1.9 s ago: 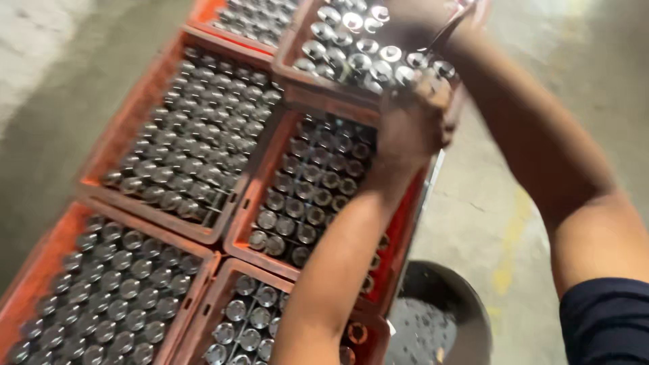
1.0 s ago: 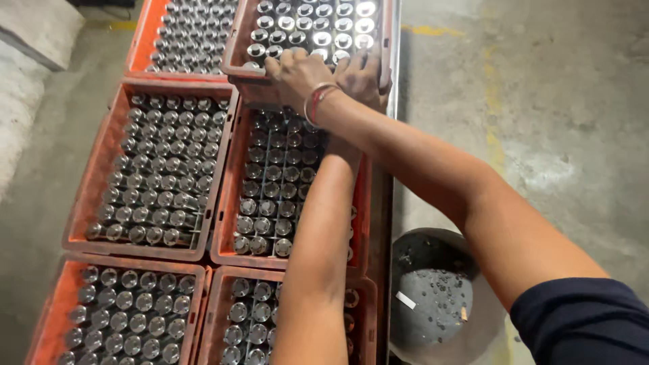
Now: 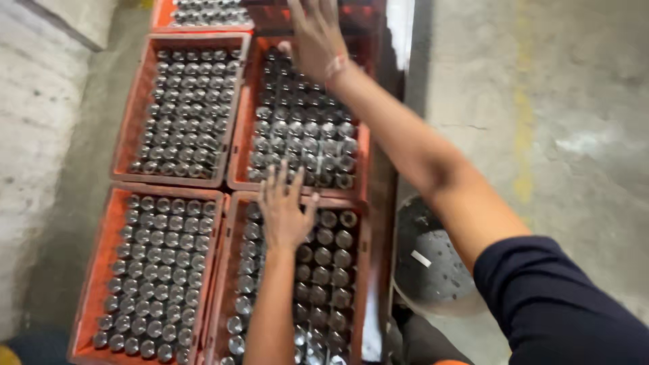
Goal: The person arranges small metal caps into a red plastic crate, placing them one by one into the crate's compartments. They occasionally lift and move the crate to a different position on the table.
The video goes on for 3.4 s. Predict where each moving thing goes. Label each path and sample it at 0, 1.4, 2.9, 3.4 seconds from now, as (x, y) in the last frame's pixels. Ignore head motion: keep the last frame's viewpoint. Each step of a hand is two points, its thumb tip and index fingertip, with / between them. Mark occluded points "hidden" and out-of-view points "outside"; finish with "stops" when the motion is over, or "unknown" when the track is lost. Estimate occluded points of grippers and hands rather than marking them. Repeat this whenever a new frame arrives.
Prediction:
red plastic crate of metal cylinders: (316, 12) hidden outside outside
left hand: (316, 193)/(302, 166) (354, 165)/(307, 168) (276, 58)/(282, 98) (284, 44)/(293, 77)
right hand: (278, 40)/outside outside outside outside

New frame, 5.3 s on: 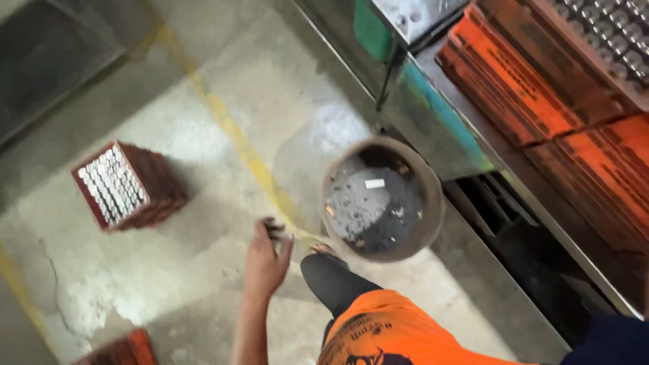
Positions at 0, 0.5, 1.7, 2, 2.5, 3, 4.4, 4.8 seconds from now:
left hand: (293, 237)/(276, 219) (228, 188)/(215, 168) outside outside outside outside outside outside

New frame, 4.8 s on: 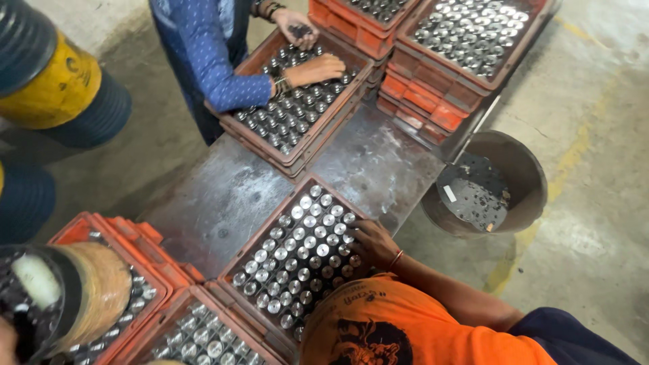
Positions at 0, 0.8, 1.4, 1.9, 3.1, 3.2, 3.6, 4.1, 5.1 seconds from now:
handful of small dark caps: (109, 319) (294, 322) outside outside (303, 314) (305, 319) (313, 325) (313, 332) (318, 321)
left hand: (32, 303)/(33, 312) (294, 304)/(294, 301) (315, 351)/(317, 355) outside (292, 303)/(302, 301) (292, 309)/(302, 307) (305, 310)/(315, 312) (310, 318)/(319, 313) (314, 309)/(320, 301)
right hand: (352, 244)/(348, 232) (298, 314)/(286, 307) (247, 269)/(249, 261) (252, 259)/(242, 257) (292, 303)/(296, 303) (299, 311)/(296, 309) (262, 262)/(258, 262) (277, 271)/(260, 265) (276, 285)/(274, 282)

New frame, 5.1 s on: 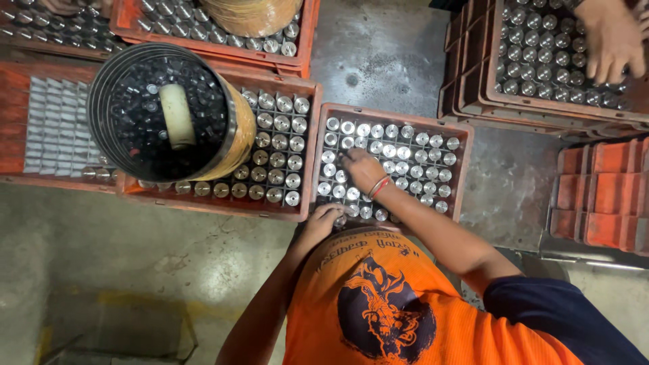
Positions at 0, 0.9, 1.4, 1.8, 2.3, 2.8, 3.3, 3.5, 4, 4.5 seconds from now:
handful of small dark caps: (334, 217) (336, 212) (340, 215) (338, 220) (330, 221) (340, 236) (336, 235) (331, 232) (326, 234) (323, 243)
left hand: (341, 209)/(350, 209) (340, 203)/(338, 200) (349, 213)/(351, 214) (349, 222)/(352, 221) (341, 213)/(342, 212) (349, 229)/(349, 228) (340, 236)/(345, 238) (341, 231)/(344, 231) (332, 229)/(330, 229) (329, 239)/(333, 241)
right hand: (344, 164)/(343, 160) (345, 208)/(345, 208) (339, 173)/(336, 163) (334, 156)/(326, 151) (342, 172)/(330, 162) (349, 215)/(347, 214) (330, 178)/(329, 173) (339, 184)/(330, 173) (334, 243)/(333, 231) (344, 177)/(344, 171)

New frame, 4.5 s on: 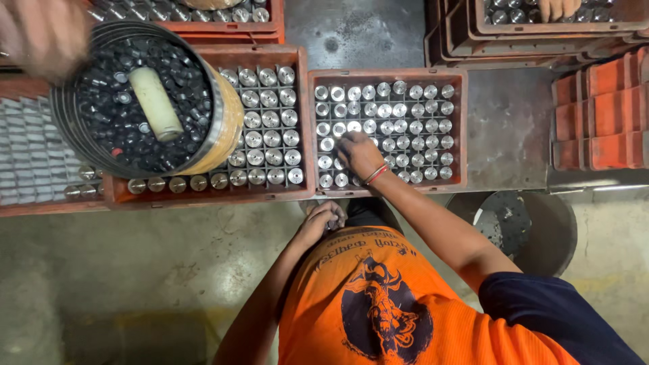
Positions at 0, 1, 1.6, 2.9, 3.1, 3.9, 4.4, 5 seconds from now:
right hand: (339, 148)/(338, 142) (341, 176)/(345, 170) (349, 176)/(346, 166) (331, 179)/(324, 160) (331, 177)/(326, 160) (333, 187)/(334, 183) (335, 192)/(332, 186) (338, 195)/(329, 181)

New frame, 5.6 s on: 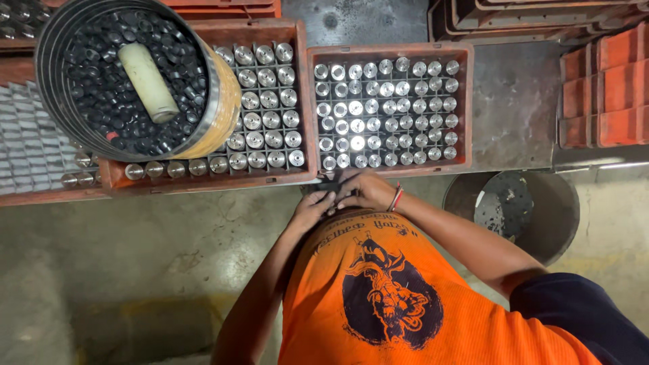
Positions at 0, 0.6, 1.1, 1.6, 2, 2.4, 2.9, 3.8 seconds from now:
left hand: (335, 192)/(342, 198) (335, 193)/(342, 198) (339, 197)/(341, 199) (346, 203)/(338, 205) (342, 201)/(340, 207) (339, 197)/(341, 203) stops
right hand: (340, 208)/(340, 199) (342, 164)/(345, 160) (345, 156)/(340, 150) (342, 199)/(345, 192) (363, 159)/(365, 155) (367, 164)/(360, 155) (345, 201)/(343, 192) (341, 195)/(337, 184)

